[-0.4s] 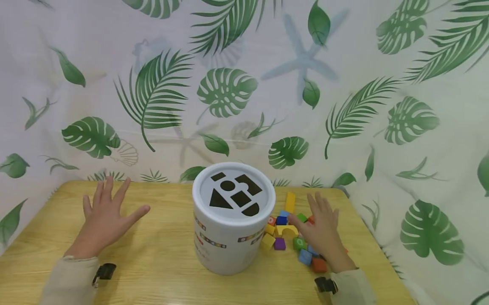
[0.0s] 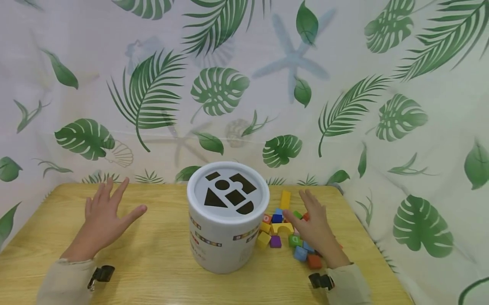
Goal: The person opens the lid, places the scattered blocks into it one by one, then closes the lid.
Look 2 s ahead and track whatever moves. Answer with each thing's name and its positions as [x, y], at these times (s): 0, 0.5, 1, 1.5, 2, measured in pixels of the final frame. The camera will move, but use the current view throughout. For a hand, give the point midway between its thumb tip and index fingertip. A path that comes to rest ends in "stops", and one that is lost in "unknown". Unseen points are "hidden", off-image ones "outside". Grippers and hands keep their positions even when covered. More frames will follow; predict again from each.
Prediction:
left hand: [152, 189] [161, 188] [183, 188] [206, 187] [205, 187]
right hand: [296, 197] [287, 196] [276, 195] [273, 192] [271, 192]

